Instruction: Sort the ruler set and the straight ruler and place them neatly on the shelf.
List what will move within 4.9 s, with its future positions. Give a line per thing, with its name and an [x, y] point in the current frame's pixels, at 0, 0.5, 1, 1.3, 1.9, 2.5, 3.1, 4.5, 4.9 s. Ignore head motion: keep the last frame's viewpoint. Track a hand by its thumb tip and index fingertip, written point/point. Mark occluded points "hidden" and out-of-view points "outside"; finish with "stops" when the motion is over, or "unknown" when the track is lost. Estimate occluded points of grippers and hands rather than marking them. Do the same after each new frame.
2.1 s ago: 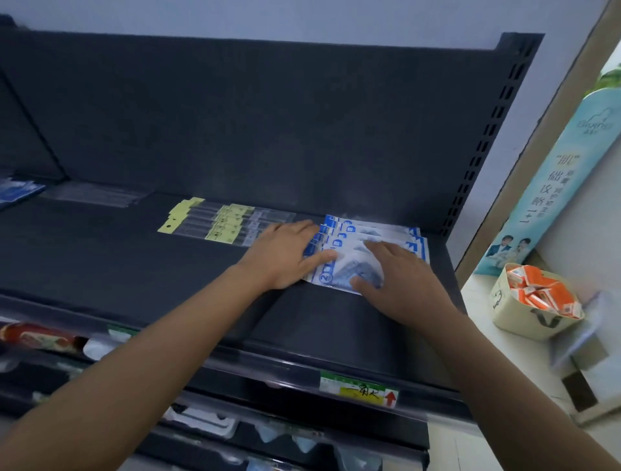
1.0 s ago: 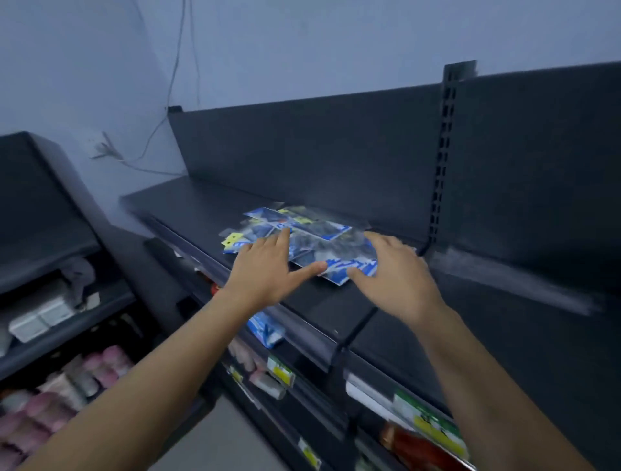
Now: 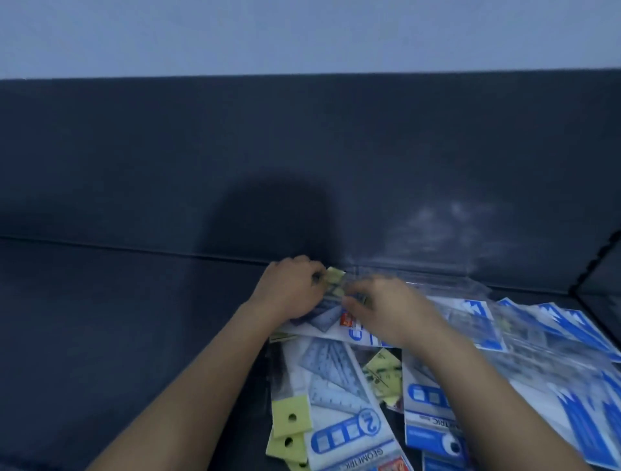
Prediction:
blue and white triangle ruler set pack: [328, 322] [324, 327] [313, 330] [306, 337] [301, 244] [280, 278] [464, 220] outside outside
clear straight ruler with yellow label: [364, 291] [383, 306] [384, 282] [390, 286] [397, 279] [397, 284] [614, 336] outside outside
left hand: [324, 278]/[326, 268] [334, 297]/[329, 266] [327, 312]/[322, 277] [314, 343]/[307, 315] [304, 232]/[305, 216] [273, 274]/[280, 248] [441, 210]/[436, 205] outside outside
right hand: [342, 296]/[343, 293] [365, 312]/[374, 292] [391, 277]/[383, 275] [399, 271]/[385, 269] [415, 280]/[413, 271] [418, 288]/[399, 283] outside/[585, 313] outside outside

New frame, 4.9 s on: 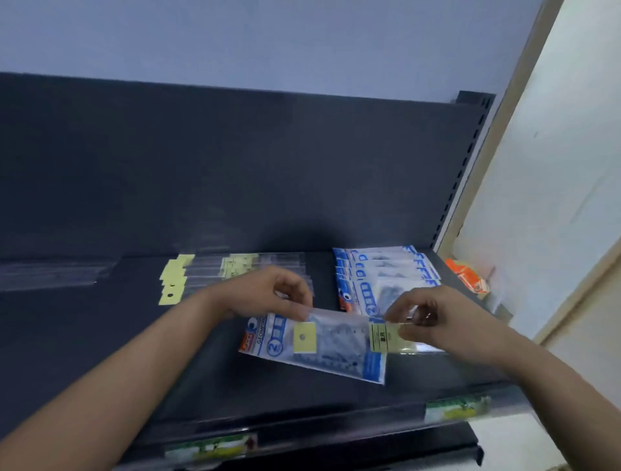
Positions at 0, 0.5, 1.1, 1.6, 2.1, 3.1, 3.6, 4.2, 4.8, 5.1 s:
blue and white triangle ruler set pack: [315, 343] [387, 311] [395, 309] stops
clear straight ruler with yellow label: [384, 338] [429, 326] [331, 316] [230, 292] [224, 296] stops
left hand: [309, 317]/[309, 311] [378, 294]/[375, 276] [294, 323]/[305, 276] [188, 294]/[197, 266] [138, 296]/[112, 242] outside outside outside outside outside
right hand: [398, 333]/[386, 328] [436, 319]/[425, 308] [340, 310]/[333, 296] [280, 284]/[275, 281] [181, 295]/[203, 247] outside outside outside outside outside

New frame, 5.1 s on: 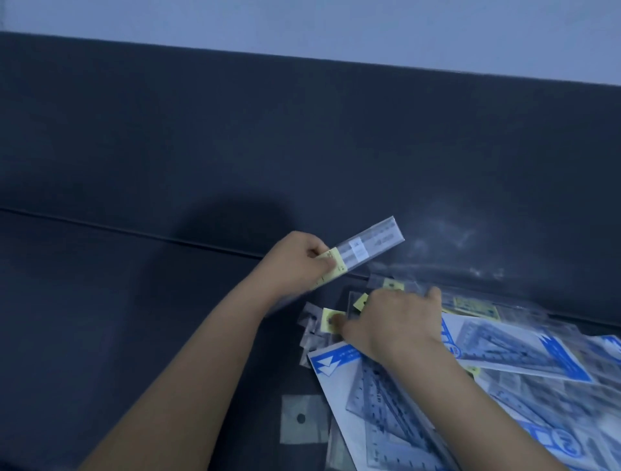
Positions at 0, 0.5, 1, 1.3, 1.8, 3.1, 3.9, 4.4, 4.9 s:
clear straight ruler with yellow label: [328, 265] [315, 230] [313, 229] [323, 240] [371, 260] outside outside outside outside
clear straight ruler with yellow label: hidden [338, 332] [370, 271] [359, 303] [459, 321] outside outside outside outside
blue and white triangle ruler set pack: [388, 418] [374, 393] stops
left hand: [333, 261]/[332, 269] [321, 219]/[327, 225] [320, 217]/[325, 222] [328, 226]/[333, 234] [382, 247]/[388, 254] outside outside outside outside
right hand: [335, 305]/[374, 316] [353, 266]/[368, 286] [411, 231]/[398, 235] [378, 244]/[367, 251] [455, 266]/[452, 264] outside outside outside outside

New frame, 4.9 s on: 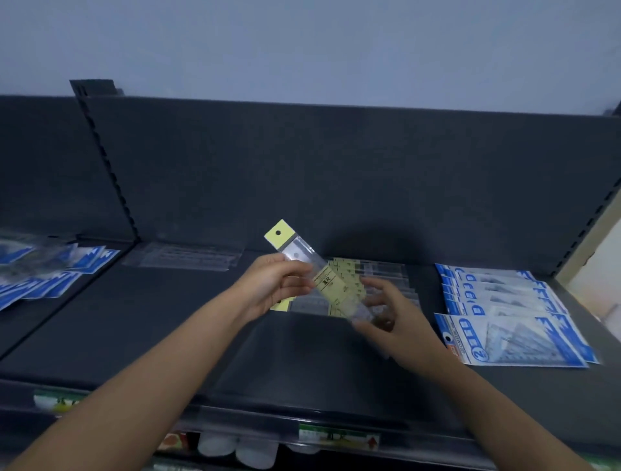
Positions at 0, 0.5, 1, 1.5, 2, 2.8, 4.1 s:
clear straight ruler with yellow label: [333, 286] [342, 314] stops
left hand: [311, 268]/[307, 271] [298, 308]/[289, 297] [228, 297]/[199, 253] outside outside outside outside/[3, 271]
right hand: [353, 320]/[353, 285] [386, 316]/[377, 305] [267, 315]/[270, 288] outside/[21, 276] outside/[11, 267] [19, 257]/[44, 256] [102, 286]/[106, 280]

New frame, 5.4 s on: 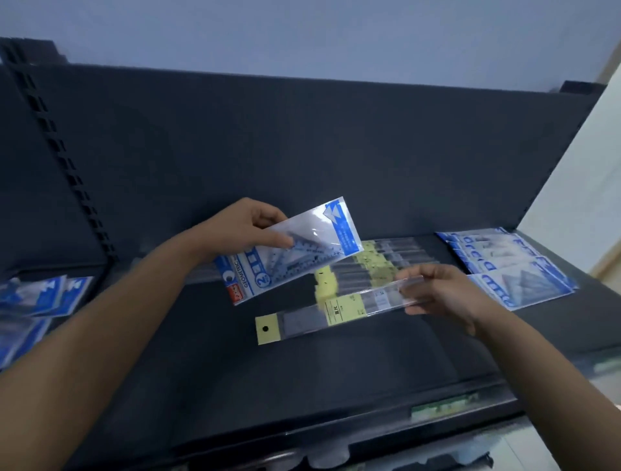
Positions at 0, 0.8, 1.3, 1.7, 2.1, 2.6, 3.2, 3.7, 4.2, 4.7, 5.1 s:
blue and white triangle ruler set pack: [288, 251] [337, 269] [194, 333] [221, 297] [419, 292] [532, 291] [524, 292] [537, 288] stops
left hand: [293, 243]/[293, 239] [336, 261]/[336, 256] [216, 316]/[197, 308] [216, 286]/[206, 286] [418, 275]/[401, 276] [512, 291]/[482, 261] [521, 292]/[481, 256] [469, 287]/[423, 257] outside outside outside
right hand: [400, 293]/[395, 282] [408, 272]/[407, 253] [240, 322]/[231, 301] [264, 284]/[263, 281] [459, 278]/[463, 278] [556, 272]/[562, 270] [542, 272]/[542, 253] [472, 282]/[462, 241] [68, 405]/[86, 319] outside outside

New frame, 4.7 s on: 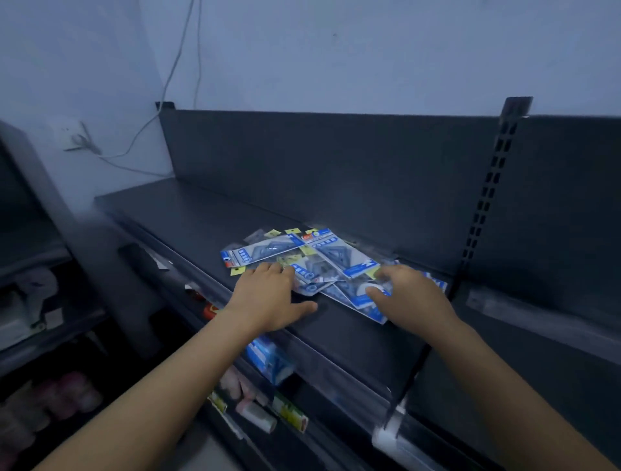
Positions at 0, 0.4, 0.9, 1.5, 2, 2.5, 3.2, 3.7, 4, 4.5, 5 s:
clear straight ruler with yellow label: hidden hidden [313, 253] [309, 247] [341, 201] [440, 260] outside outside outside stops
blue and white triangle ruler set pack: [339, 253] [339, 253] [340, 251] [360, 264] [360, 260] [423, 325] outside outside hidden hidden hidden
blue and white triangle ruler set pack: [262, 250] [262, 250] [253, 251] [253, 236] [253, 236] [253, 236] hidden hidden hidden hidden hidden
left hand: [318, 302]/[291, 275] [306, 266]/[293, 243] [286, 237]/[294, 224] [302, 245]/[302, 235] [328, 198]/[332, 197] [417, 250]/[425, 254] outside outside unknown
right hand: [369, 284]/[374, 271] [331, 256]/[344, 255] [331, 256]/[353, 246] [355, 268]/[376, 254] [372, 258]/[368, 259] [440, 322]/[443, 314] outside outside unknown

